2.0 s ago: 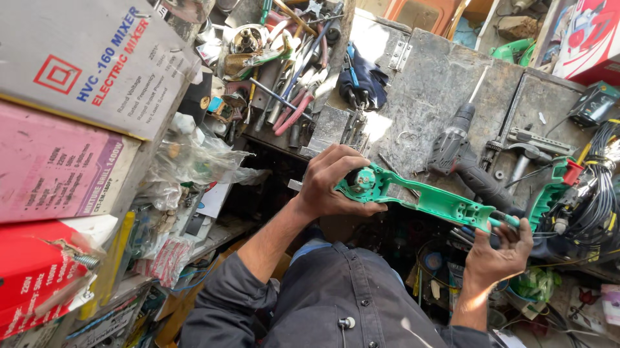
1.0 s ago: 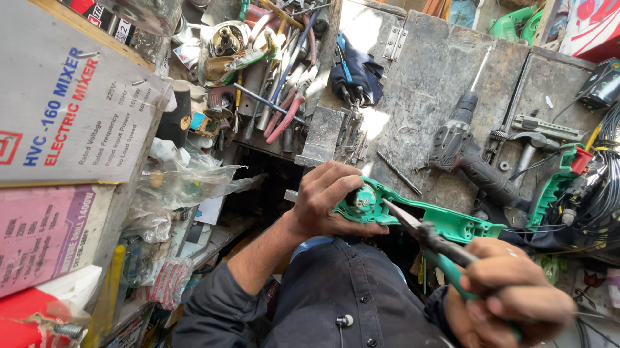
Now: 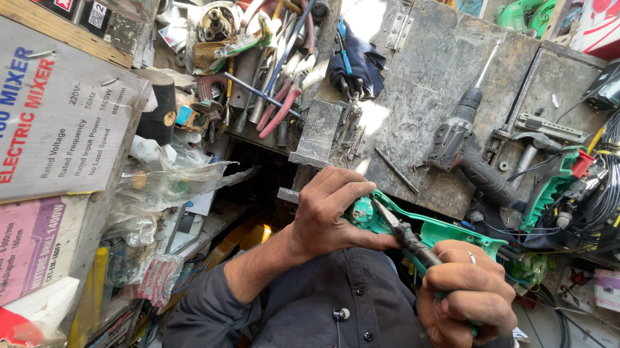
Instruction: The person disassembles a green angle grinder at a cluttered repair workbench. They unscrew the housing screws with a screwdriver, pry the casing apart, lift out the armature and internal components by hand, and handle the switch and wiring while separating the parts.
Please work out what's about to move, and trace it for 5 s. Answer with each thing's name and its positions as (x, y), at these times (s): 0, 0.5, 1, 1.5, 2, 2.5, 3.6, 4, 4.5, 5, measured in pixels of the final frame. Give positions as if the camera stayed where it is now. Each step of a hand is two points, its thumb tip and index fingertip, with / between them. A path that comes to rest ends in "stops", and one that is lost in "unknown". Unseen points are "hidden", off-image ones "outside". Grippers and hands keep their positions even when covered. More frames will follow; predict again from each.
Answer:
green angle grinder body: (401, 224) (407, 224) (400, 218) (396, 212) (405, 218) (398, 216) (398, 217) (397, 216) (392, 220) (392, 219)
green and black long-nose pliers: (417, 247) (425, 262) (425, 288) (405, 304) outside outside outside outside outside outside
left hand: (394, 241)/(372, 186) (396, 239)/(375, 186) (401, 235)/(372, 184) (407, 232)/(378, 186) (402, 238)/(374, 189) (385, 231)/(376, 186) (387, 233)/(379, 188) (386, 229)/(374, 183) (386, 233)/(366, 182) (386, 236)/(364, 184)
right hand: (452, 303)/(457, 300) (444, 305)/(460, 306) (467, 271)/(480, 258) (474, 255)/(478, 241) (454, 244)/(460, 221) (456, 223)/(466, 204) (465, 226)/(472, 207) (471, 220)/(477, 193) (439, 210)/(447, 187) (423, 211)/(431, 193)

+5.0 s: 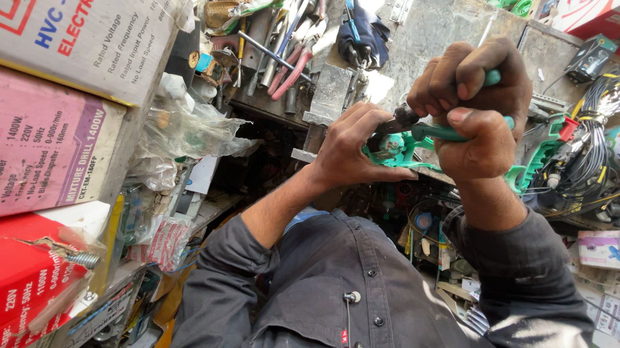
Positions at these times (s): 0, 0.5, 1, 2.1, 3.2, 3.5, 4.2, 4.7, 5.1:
green angle grinder body: (418, 153) (425, 155) (426, 153) (430, 162) (423, 160) (425, 160) (427, 161) (425, 161) (410, 157)
green and black long-nose pliers: (420, 123) (549, 158) (570, 193) (439, 132) (404, 122) (404, 122) (404, 122) hidden hidden
small wire lead with metal terminal: hidden hidden hidden hidden (441, 109) (531, 145) (417, 195) (396, 176) (383, 164)
left hand: (411, 173)/(391, 120) (409, 170)/(391, 121) (404, 169)/(379, 132) (407, 175)/(373, 145) (408, 181)/(382, 126) (405, 191)/(386, 124) (404, 210)/(404, 201) (379, 164)/(374, 152) (369, 154)/(365, 150)
right hand: (464, 116)/(472, 97) (582, 165)/(596, 148) (610, 206)/(618, 205) (405, 136)/(419, 114) (428, 95)/(432, 95) (525, 149)/(552, 131) (414, 213)/(450, 188) (409, 166)/(409, 154) (407, 159)/(405, 140)

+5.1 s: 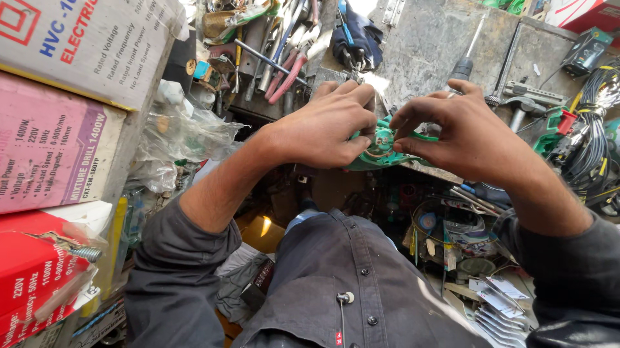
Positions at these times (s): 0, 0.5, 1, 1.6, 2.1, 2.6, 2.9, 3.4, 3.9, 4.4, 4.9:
green angle grinder body: (402, 147) (402, 144) (401, 144) (399, 143) (400, 143) (400, 144) (401, 144) (401, 145) (390, 147) (380, 150) (362, 154)
left hand: (362, 145)/(359, 142) (355, 143)/(356, 136) (357, 143)/(358, 132) (357, 143)/(361, 132) (355, 141)/(357, 135) (359, 145)/(359, 137) (356, 163)/(369, 121) (387, 172)/(373, 112) (389, 174)/(368, 116) stops
right hand: (399, 149)/(397, 130) (396, 145)/(380, 106) (394, 148)/(383, 109) (395, 145)/(383, 108) (394, 149)/(385, 118) (390, 154)/(379, 119) (392, 157)/(378, 116) (392, 155)/(384, 118) (370, 153)/(368, 140) (364, 154)/(368, 150) (370, 151)/(374, 151)

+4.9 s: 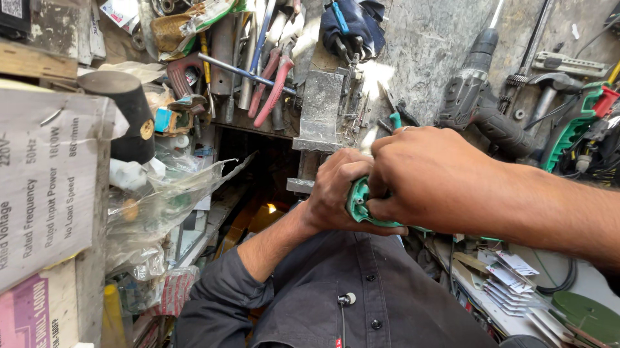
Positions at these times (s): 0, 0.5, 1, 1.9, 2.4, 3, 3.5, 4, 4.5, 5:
green angle grinder body: (373, 203) (362, 205) (359, 203) (362, 202) (411, 210) (435, 207) (439, 206) stops
green and black long-nose pliers: (398, 115) (398, 115) (398, 115) (398, 115) (398, 115) (398, 115) (399, 117) (449, 112) (502, 164) (595, 221)
left hand: (402, 226)/(375, 171) (400, 225)/(373, 170) (395, 215)/(367, 175) (398, 219)/(369, 176) (397, 224)/(374, 171) (398, 226)/(378, 168) (409, 227)/(383, 168) (412, 227)/(385, 170) (410, 228)/(383, 170) (413, 226)/(388, 173)
right hand: (383, 211)/(387, 205) (374, 209)/(383, 190) (375, 221)/(379, 205) (374, 209)/(382, 197) (390, 239)/(384, 179) (609, 209)/(616, 203) (397, 142)/(428, 120) (457, 127)/(490, 107) (488, 172)/(513, 161) outside

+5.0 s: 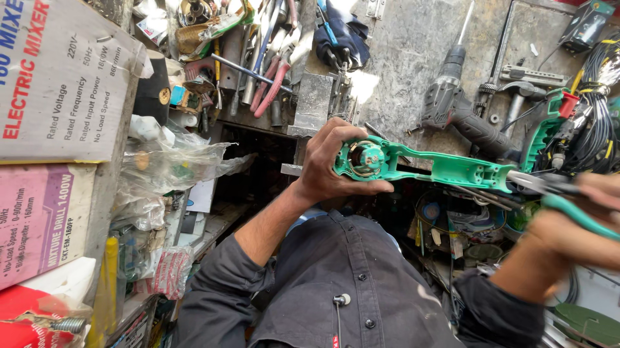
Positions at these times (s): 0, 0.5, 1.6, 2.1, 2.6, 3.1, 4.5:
green and black long-nose pliers: (562, 193) (421, 191) (404, 189) (426, 185) (425, 178) (422, 176) (414, 175)
left hand: (390, 188)/(364, 136) (388, 186)/(366, 135) (382, 191)/(365, 143) (371, 188)/(355, 166) (383, 187)/(355, 167) (386, 189)/(356, 169) (389, 192)/(358, 170)
right hand: (615, 213)/(610, 205) (468, 221)/(498, 208) (437, 215)/(463, 201) (452, 201)/(478, 191) (451, 190)/(475, 183) (448, 195)/(475, 185) (441, 195)/(465, 175)

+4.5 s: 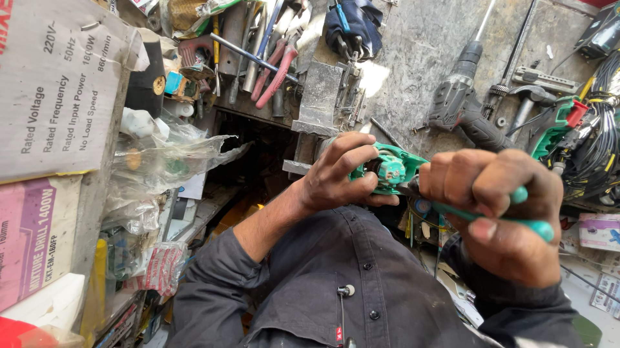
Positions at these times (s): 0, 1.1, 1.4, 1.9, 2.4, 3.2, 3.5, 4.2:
green angle grinder body: (413, 171) (419, 172) (416, 169) (426, 176) (422, 174) stops
green and black long-nose pliers: (434, 197) (420, 205) (411, 198) (446, 211) (426, 211) (426, 214) (423, 207) (444, 202)
left hand: (396, 201)/(367, 179) (395, 200)/(372, 137) (396, 199)/(374, 139) (401, 206)/(374, 141) (401, 203)/(375, 141) (401, 202)/(376, 140) (402, 202)/(375, 140) (401, 198)/(377, 187)
right hand: (471, 232)/(498, 212) (458, 257)/(479, 242) (450, 253)/(468, 240) (498, 271)/(523, 262) (466, 269)/(493, 258) (464, 260)/(498, 252) (456, 253)/(492, 241) (479, 247)/(508, 233)

